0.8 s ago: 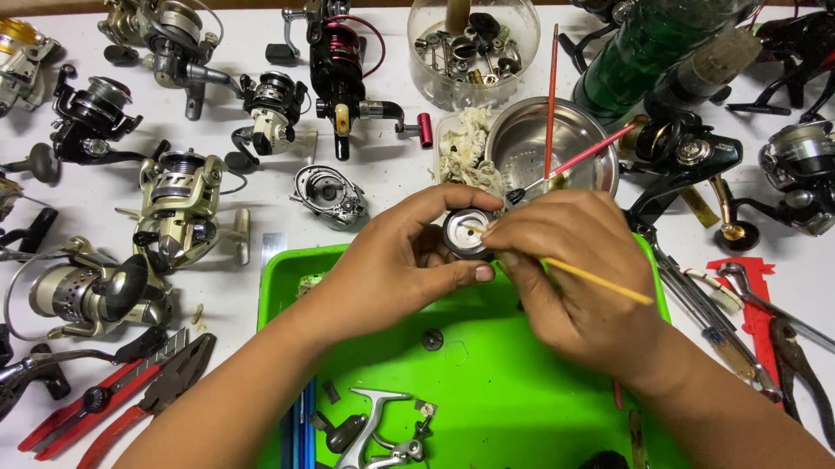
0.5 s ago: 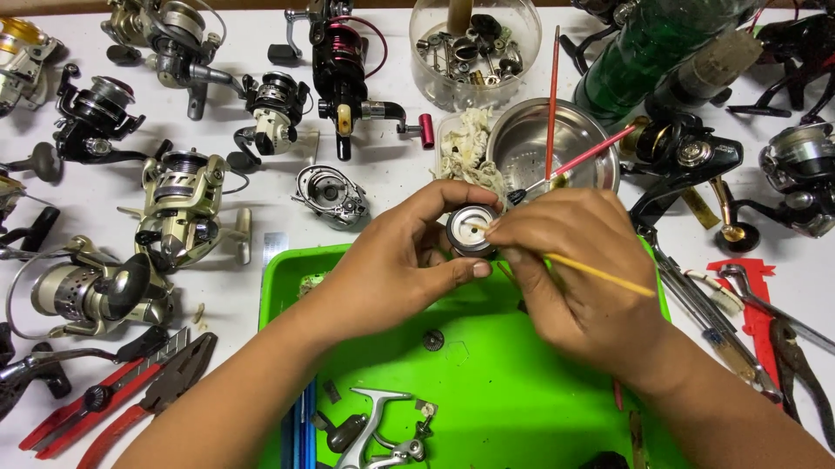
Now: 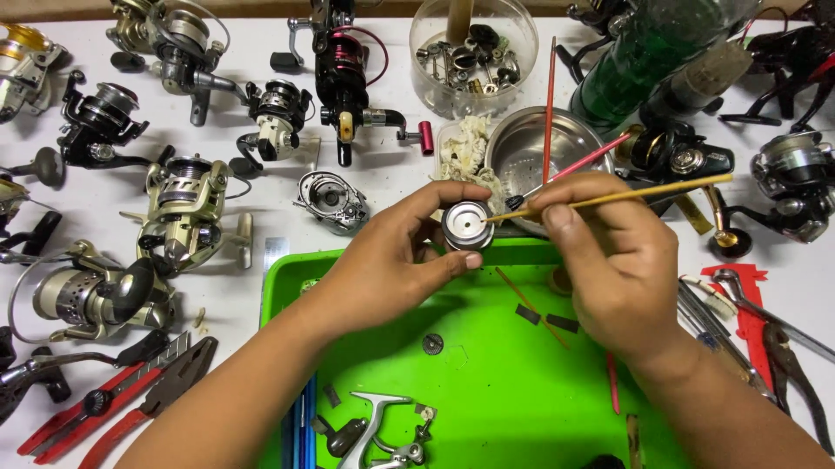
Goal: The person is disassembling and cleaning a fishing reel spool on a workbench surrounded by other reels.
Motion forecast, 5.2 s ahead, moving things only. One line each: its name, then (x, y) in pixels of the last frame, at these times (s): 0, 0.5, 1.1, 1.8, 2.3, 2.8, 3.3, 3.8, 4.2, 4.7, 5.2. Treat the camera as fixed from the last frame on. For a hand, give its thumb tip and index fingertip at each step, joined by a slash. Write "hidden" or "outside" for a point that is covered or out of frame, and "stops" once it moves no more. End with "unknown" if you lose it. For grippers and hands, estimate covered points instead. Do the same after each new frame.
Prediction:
silver and black reel spool: (467, 225) (432, 182) (424, 178) (424, 179) (425, 181) (433, 183) (461, 221) (461, 225) (463, 228) (463, 234) (464, 235)
thin yellow wooden stick: (608, 198) (631, 159) (555, 144) (557, 135) (564, 129) (593, 132) (577, 223) (556, 250) (564, 249) (573, 246) (566, 268)
left hand: (478, 261)/(489, 198) (452, 214)/(442, 157) (443, 208)/(434, 153) (444, 208)/(434, 154) (447, 212)/(437, 157) (451, 219)/(436, 152) (477, 261)/(464, 199) (479, 266)/(463, 204) (473, 264)/(475, 200) (460, 269)/(486, 200) (469, 266)/(488, 200)
right hand: (555, 210)/(533, 206) (573, 178)/(554, 171) (519, 169)/(515, 169) (522, 161)/(523, 160) (525, 155)/(534, 157) (537, 156)/(544, 152) (514, 227)/(515, 215) (499, 236)/(499, 233) (505, 236)/(506, 232) (508, 239)/(506, 233) (513, 252)/(514, 246)

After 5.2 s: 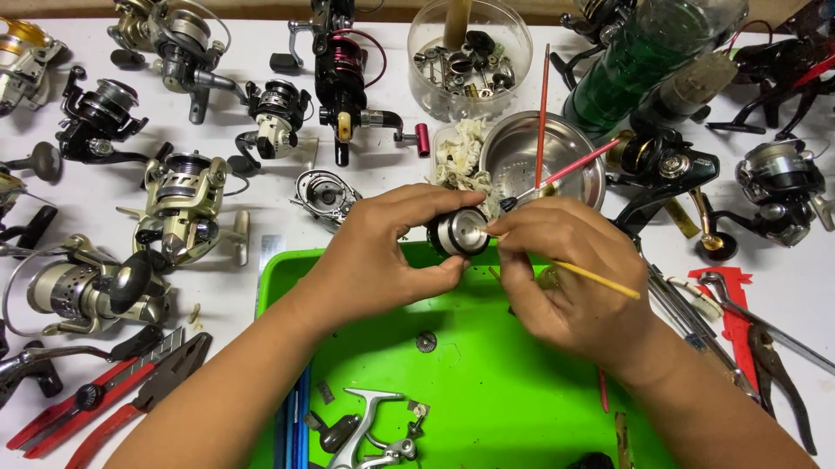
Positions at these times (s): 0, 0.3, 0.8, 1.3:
silver and black reel spool: (459, 232) (451, 210) (434, 189) (438, 199)
thin yellow wooden stick: (557, 263) (699, 185) (571, 265) (523, 331)
left hand: (464, 262)/(483, 198) (463, 242)/(466, 175) (451, 225)/(434, 148) (453, 235)/(434, 167)
right hand: (507, 247)/(508, 241) (602, 192)/(618, 178) (553, 293)/(541, 265) (509, 362)/(501, 349)

